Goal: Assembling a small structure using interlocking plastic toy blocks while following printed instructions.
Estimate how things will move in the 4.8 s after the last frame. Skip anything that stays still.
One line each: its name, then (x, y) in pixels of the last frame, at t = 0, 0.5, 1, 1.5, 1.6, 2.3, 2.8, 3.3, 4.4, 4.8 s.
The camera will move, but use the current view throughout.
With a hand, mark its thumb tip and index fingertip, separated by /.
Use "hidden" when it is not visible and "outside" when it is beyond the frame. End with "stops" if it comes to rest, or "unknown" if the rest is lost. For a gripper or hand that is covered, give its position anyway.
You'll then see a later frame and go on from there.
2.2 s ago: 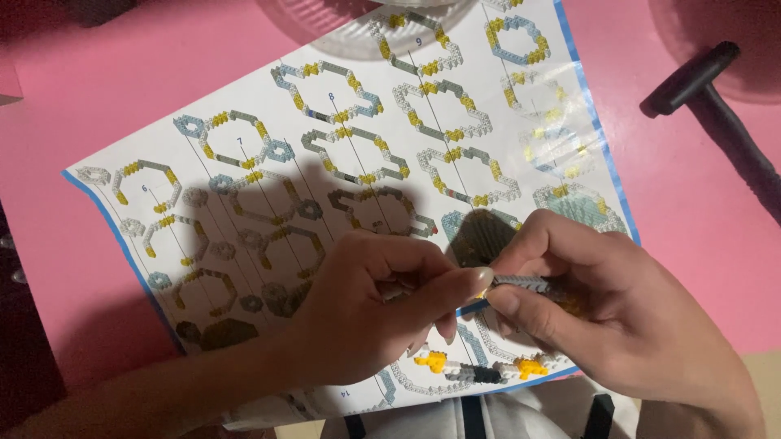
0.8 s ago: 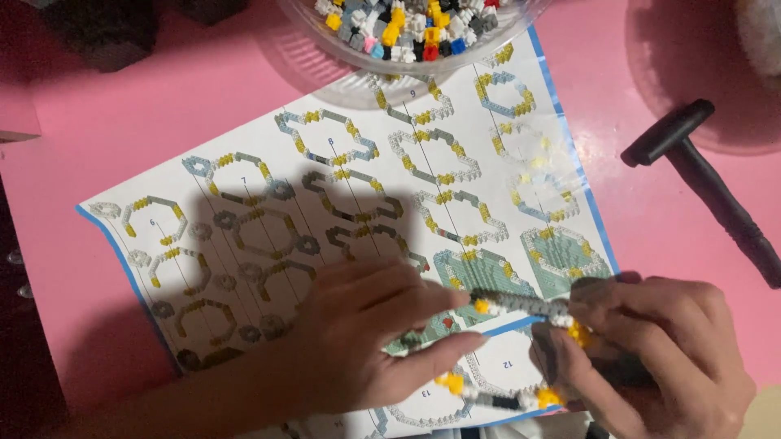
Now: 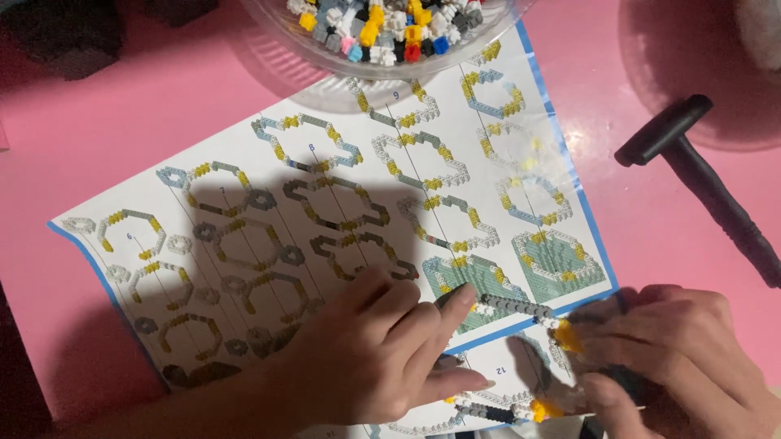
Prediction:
left hand: (493, 387)/(465, 293) (489, 371)/(465, 301) (489, 379)/(477, 307) (490, 373)/(478, 306) (491, 376)/(477, 308) (494, 421)/(491, 355) (493, 415)/(469, 353) (491, 379)/(470, 323) (488, 356)/(455, 266) (498, 373)/(452, 281)
right hand: (587, 371)/(587, 347) (678, 356)/(614, 351) (663, 345)/(637, 377) (597, 370)/(563, 351) (589, 370)/(563, 354) (711, 386)/(627, 379) (651, 397)/(606, 398) (661, 395)/(610, 393) (656, 387)/(606, 394) (659, 387)/(608, 394)

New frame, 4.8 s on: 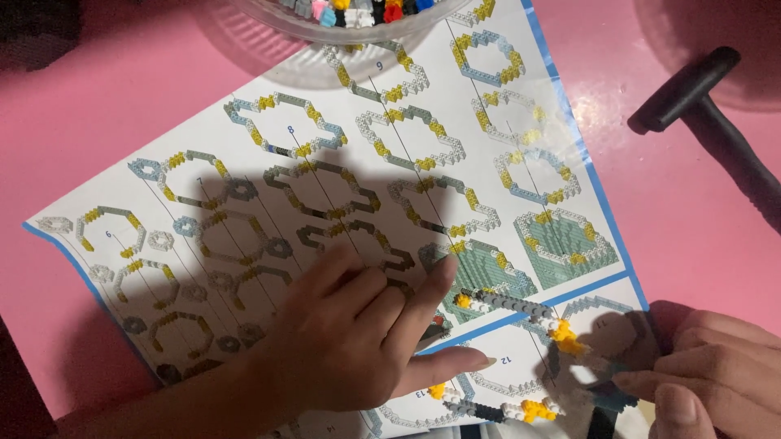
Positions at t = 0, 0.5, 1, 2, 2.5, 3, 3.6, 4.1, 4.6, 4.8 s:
ring-shaped block assembly: (549, 321) (549, 321) (549, 321) (549, 321) (549, 321) (549, 321) (549, 321) (549, 321) (549, 321) (483, 353)
small yellow block: hidden hidden hidden hidden (611, 224) (586, 222) stops
small yellow block: hidden hidden hidden hidden hidden hidden hidden (476, 401) (475, 375) (462, 321)
left hand: (498, 363)/(445, 268) (498, 376)/(451, 267) (499, 371)/(456, 264) (500, 367)/(462, 267) (502, 368)/(462, 266) (504, 375)/(462, 267) (500, 369)/(461, 264) (488, 415)/(513, 373) (472, 381)/(488, 366) (448, 324)/(469, 317)
right hand: (675, 375)/(619, 381) outside/(760, 357) outside outside (649, 249)/(654, 221) outside unknown

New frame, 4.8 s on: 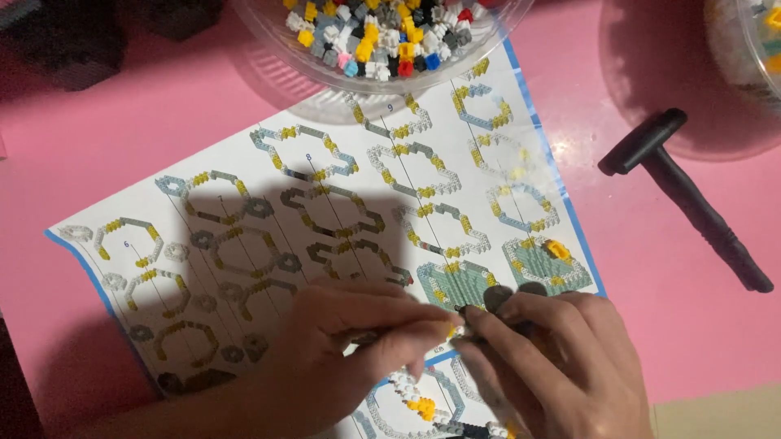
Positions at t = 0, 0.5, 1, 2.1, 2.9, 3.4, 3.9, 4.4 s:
ring-shaped block assembly: (470, 366) (513, 344) (522, 339) (502, 360) (500, 361) (509, 337) (510, 340) (537, 359)
small yellow block: (453, 330) (453, 331) (459, 345) (462, 347) (463, 350) (460, 344) (461, 347) (447, 352)
left hand: (440, 332)/(459, 328) (449, 343)/(458, 336) (452, 340)/(457, 362) (456, 337)/(441, 379) (457, 342)/(442, 383) (455, 335)/(442, 374) (455, 341)/(453, 364) (443, 321)/(451, 360)
right hand: (459, 345)/(472, 309) (501, 359)/(489, 344) (491, 348)/(482, 342) (486, 342)/(479, 344) (482, 344)/(475, 344) (472, 340)/(473, 344) (471, 355)/(471, 346) (559, 251)/(574, 241)

